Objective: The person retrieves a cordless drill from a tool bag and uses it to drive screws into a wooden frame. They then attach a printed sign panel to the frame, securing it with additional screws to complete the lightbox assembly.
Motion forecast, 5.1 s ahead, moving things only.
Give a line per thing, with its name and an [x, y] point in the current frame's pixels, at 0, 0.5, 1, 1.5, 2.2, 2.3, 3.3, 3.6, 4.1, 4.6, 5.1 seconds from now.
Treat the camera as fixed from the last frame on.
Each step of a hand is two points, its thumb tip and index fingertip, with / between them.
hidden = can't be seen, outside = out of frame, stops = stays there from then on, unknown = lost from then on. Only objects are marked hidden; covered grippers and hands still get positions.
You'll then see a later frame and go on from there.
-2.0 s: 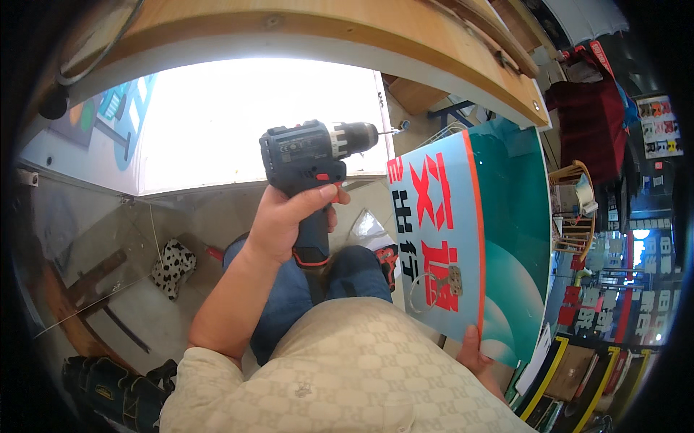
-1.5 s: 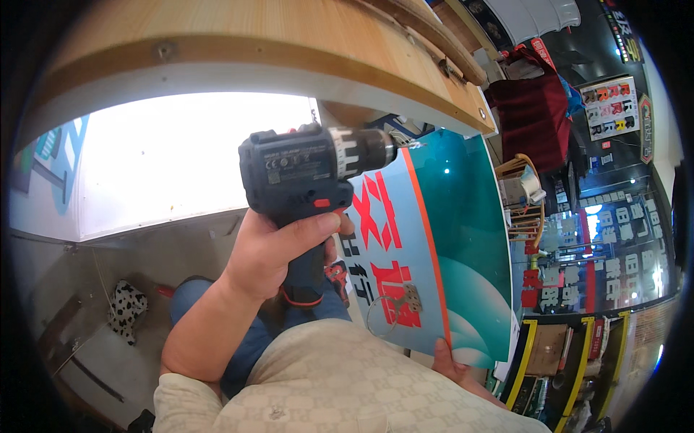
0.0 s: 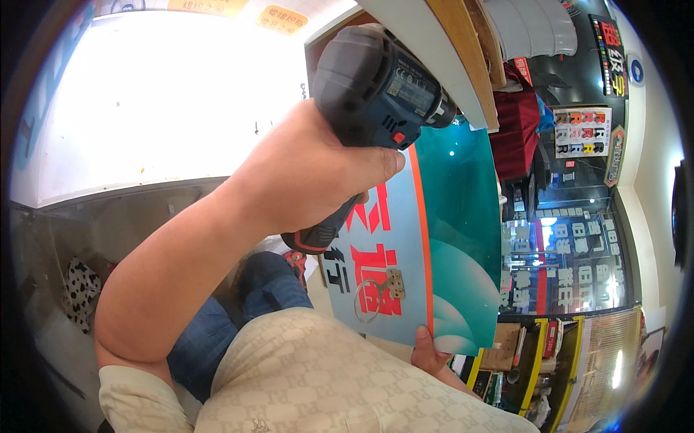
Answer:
left hand: [398, 163]/[383, 146] [398, 162]/[383, 149] [399, 175]/[387, 162] [405, 171]/[395, 158] [396, 169]/[388, 153] [396, 170]/[387, 153] [399, 173]/[388, 148] [396, 172]/[383, 149] [394, 171]/[383, 146] [399, 170]/[387, 147] [401, 174]/[389, 150]
right hand: [418, 331]/[420, 326] [416, 330]/[418, 321] [467, 369]/[459, 312] [476, 176]/[503, 123] [473, 169]/[490, 115] stops

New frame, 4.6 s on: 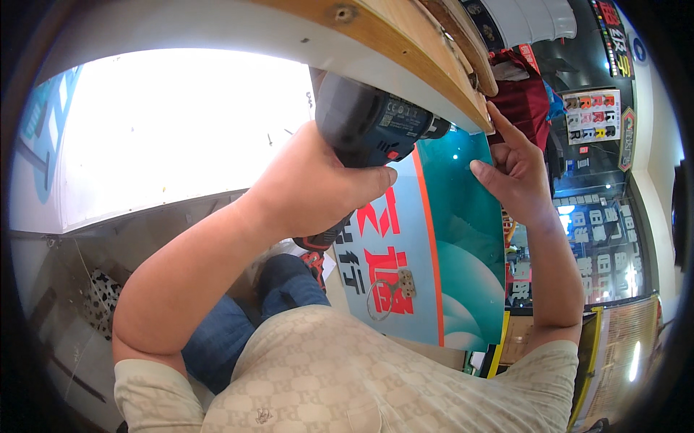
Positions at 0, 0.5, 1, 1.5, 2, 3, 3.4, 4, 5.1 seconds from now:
dark blue cordless drill: [365, 141] [365, 141] [365, 140] [358, 142] [271, 186] [262, 196] [263, 198] [264, 198] [273, 196]
left hand: [397, 174]/[386, 151] [399, 178]/[389, 154] [398, 178]/[387, 156] [384, 180]/[378, 159] [297, 209]/[294, 185] [281, 214]/[278, 202] [279, 216]/[280, 203] [281, 217]/[278, 203] [290, 214]/[288, 200]
right hand: [477, 163]/[487, 107] [476, 161]/[488, 108] [476, 163]/[487, 108] [477, 164]/[485, 108] [479, 157]/[489, 106] [488, 155]/[493, 103] [489, 152]/[496, 104] [491, 155]/[497, 107] [491, 158]/[497, 109]

